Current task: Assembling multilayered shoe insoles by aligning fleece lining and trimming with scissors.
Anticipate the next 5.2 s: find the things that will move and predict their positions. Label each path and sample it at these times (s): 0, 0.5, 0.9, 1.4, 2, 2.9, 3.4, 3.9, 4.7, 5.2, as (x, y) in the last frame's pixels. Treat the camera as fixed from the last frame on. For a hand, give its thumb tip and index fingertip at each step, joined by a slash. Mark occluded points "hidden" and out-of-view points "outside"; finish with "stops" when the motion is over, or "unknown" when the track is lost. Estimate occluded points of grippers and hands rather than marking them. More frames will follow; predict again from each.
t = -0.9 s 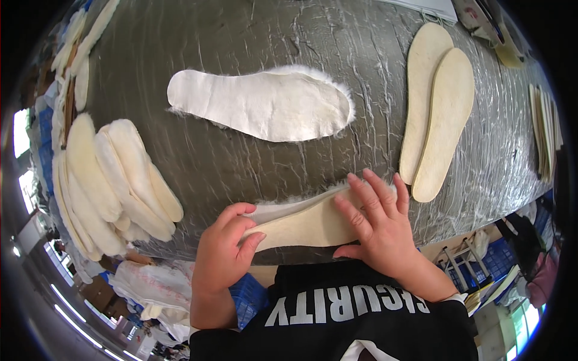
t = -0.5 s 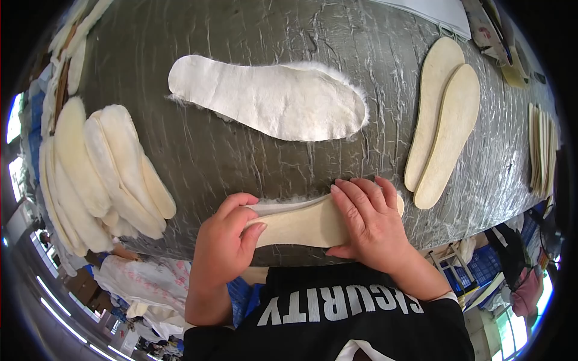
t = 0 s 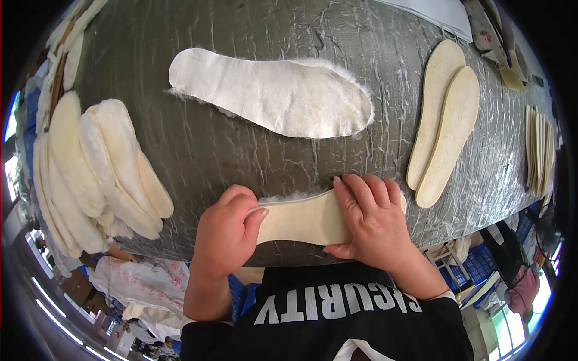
beige insole board: (318, 219) (329, 214) (323, 224) (324, 221) (330, 219) (327, 226) (318, 227) (306, 279) (312, 268) (315, 262)
white fleece insole lining: (296, 197) (256, 196) (264, 215) (268, 210) (268, 208) (266, 219) (270, 220) (300, 306) (318, 309) (321, 289)
left hand: (258, 213)/(252, 210) (227, 207)/(229, 194) (247, 209)/(255, 206) (262, 209)/(267, 212) (259, 214)/(268, 216) (263, 236)/(266, 234) (275, 231)/(270, 222) (292, 308)/(253, 268) (275, 288)/(269, 274) (282, 272)/(277, 271)
right hand: (335, 250)/(340, 182) (294, 241)/(266, 198) (294, 242)/(290, 218) (299, 225)/(305, 219) (306, 212)/(310, 206) (301, 217)/(307, 210) (295, 223)/(297, 215) (279, 244)/(273, 258) (297, 288)/(304, 273) (327, 277)/(325, 257)

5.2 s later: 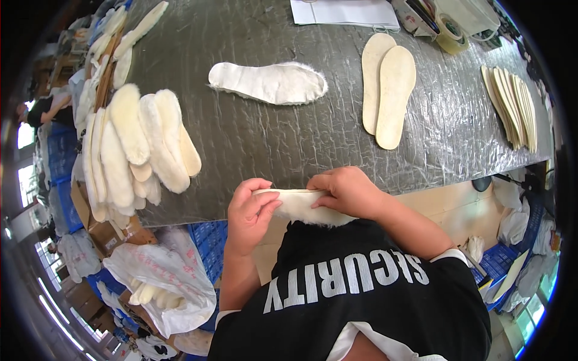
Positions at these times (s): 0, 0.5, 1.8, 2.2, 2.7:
white fleece insole lining: (307, 207) (310, 188) (326, 165) (107, 147) (110, 144)
left hand: (277, 202)/(272, 193) (281, 183)/(277, 181) (305, 190)/(292, 159) (130, 186)/(101, 187) (276, 168)/(261, 156)
right hand: (315, 208)/(312, 191) (310, 190)/(306, 174) (343, 180)/(351, 146) (345, 178)/(350, 151) (334, 179)/(340, 153)

